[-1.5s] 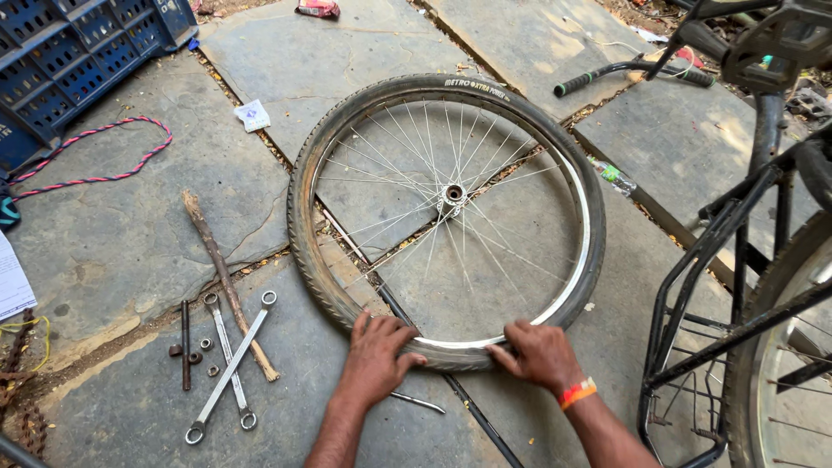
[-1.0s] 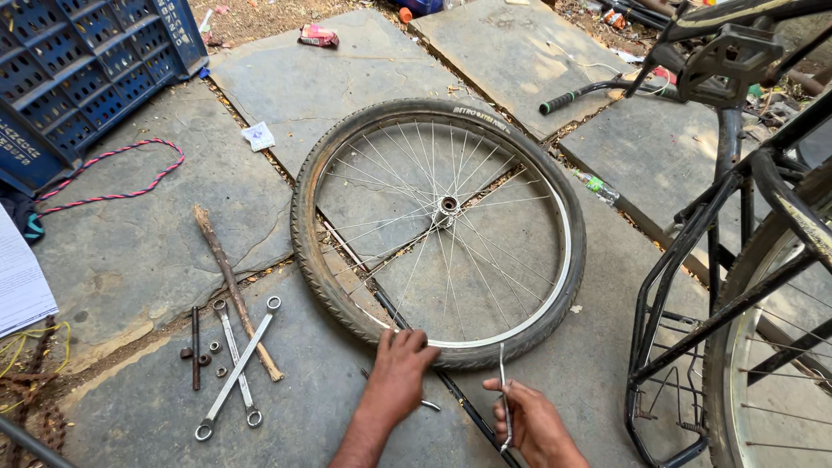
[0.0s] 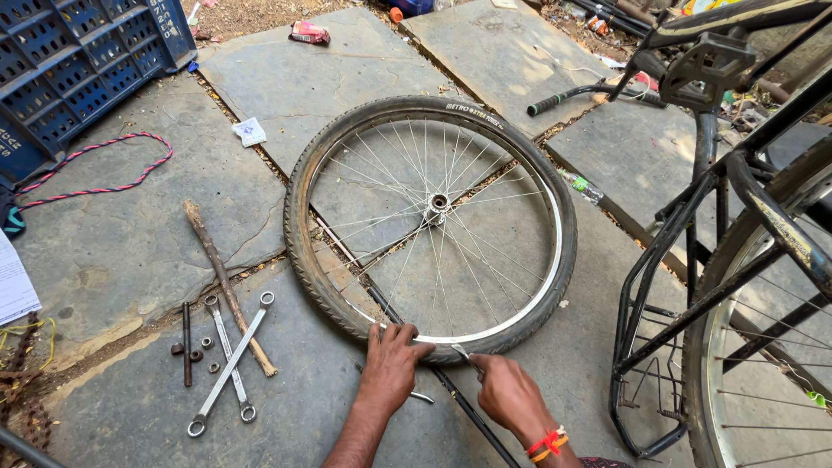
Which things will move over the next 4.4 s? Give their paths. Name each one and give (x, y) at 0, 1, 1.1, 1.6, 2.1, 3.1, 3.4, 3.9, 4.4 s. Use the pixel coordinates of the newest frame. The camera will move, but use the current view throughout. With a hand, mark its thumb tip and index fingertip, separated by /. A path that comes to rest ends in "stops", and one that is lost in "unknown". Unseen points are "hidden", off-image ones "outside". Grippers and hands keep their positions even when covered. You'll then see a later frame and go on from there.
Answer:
flat metal tire lever: (478, 371) (469, 337) (471, 316) (475, 312) (465, 347) (483, 371) (477, 368) (475, 363) (473, 359)
left hand: (398, 360)/(428, 348) (406, 364)/(431, 348) (407, 363)/(431, 346) (434, 357)/(425, 330) (411, 355)/(409, 326) (426, 369)/(434, 343) (423, 369)/(433, 348) (424, 367)/(435, 347) (435, 366)/(426, 331)
right hand: (498, 378)/(476, 356) (464, 327)/(474, 332) (462, 292)/(471, 299) (467, 255)/(479, 277) (465, 345)/(486, 354) (492, 384)/(483, 364) (490, 383)/(477, 365) (481, 372)/(474, 359) (466, 285)/(477, 298)

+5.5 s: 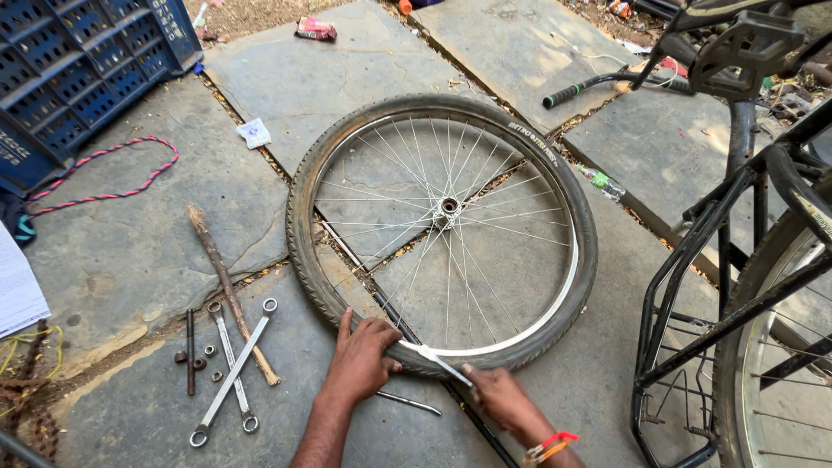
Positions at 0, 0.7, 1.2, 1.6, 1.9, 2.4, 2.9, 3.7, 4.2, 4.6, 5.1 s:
flat metal tire lever: (458, 376) (503, 388) (476, 381) (472, 383) (472, 379) (467, 376) (469, 377) (466, 311) (489, 341) (486, 372) (469, 335)
left hand: (399, 369)/(401, 335) (432, 375)/(426, 343) (430, 377)/(427, 344) (430, 375)/(427, 343) (430, 376)/(428, 345) (430, 376)/(427, 344) (430, 376)/(428, 342) (429, 373)/(426, 346) (430, 367)/(428, 344) (430, 367)/(429, 344) (430, 374)/(428, 343)
right hand: (465, 367)/(479, 400) (508, 406)/(508, 380) (488, 402)/(483, 382) (487, 405)/(478, 378) (485, 392)/(478, 376) (472, 398)/(473, 387) (474, 395)/(474, 376) (456, 250)/(468, 264) (496, 322)/(513, 334) (487, 382)/(500, 378) (476, 332)/(479, 324)

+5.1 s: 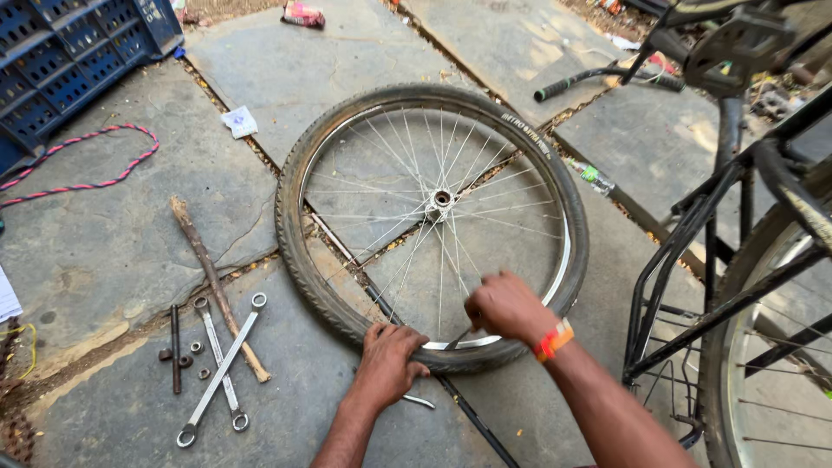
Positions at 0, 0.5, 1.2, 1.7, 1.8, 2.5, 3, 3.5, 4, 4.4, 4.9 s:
flat metal tire lever: (465, 331) (484, 325) (485, 385) (474, 381) (473, 381) (477, 350) (480, 331) (544, 369) (486, 386) (504, 374) (507, 368)
left hand: (427, 371)/(425, 341) (426, 370)/(424, 341) (429, 366)/(422, 339) (429, 366)/(419, 342) (429, 367)/(419, 342) (431, 366)/(419, 342) (440, 379)/(419, 339) (424, 373)/(409, 341) (429, 388)/(427, 345) (435, 383)/(424, 346) (436, 367)/(431, 347)
right hand: (473, 328)/(476, 321) (490, 323)/(505, 339) (491, 395)/(494, 390) (478, 391)/(484, 397) (476, 392)/(481, 397) (463, 299)/(479, 313) (464, 289)/(493, 310) (548, 368)/(534, 384) (487, 401)/(486, 376) (505, 386)/(503, 360) (509, 383)/(506, 359)

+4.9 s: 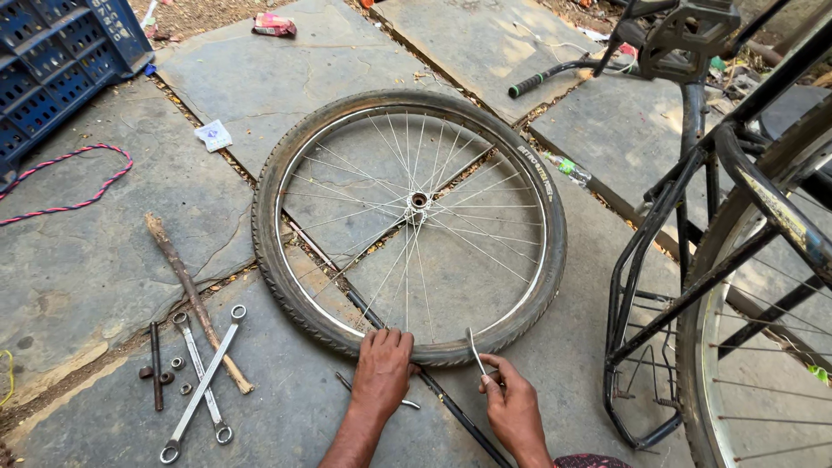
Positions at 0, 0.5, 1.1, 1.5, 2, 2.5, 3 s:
flat metal tire lever: (481, 365) (526, 361) (506, 359) hidden hidden hidden hidden
left hand: (413, 369)/(407, 349) (411, 376)/(410, 351) (406, 385)/(408, 357) (417, 385)/(418, 349) (386, 361)/(374, 339) (393, 363)/(381, 342) (392, 373)/(384, 346)
right hand: (486, 380)/(482, 356) (518, 375)/(530, 353) (447, 386)/(454, 340) (440, 376)/(438, 336) (459, 374)/(453, 337) (465, 373)/(458, 338) (467, 369)/(461, 333)

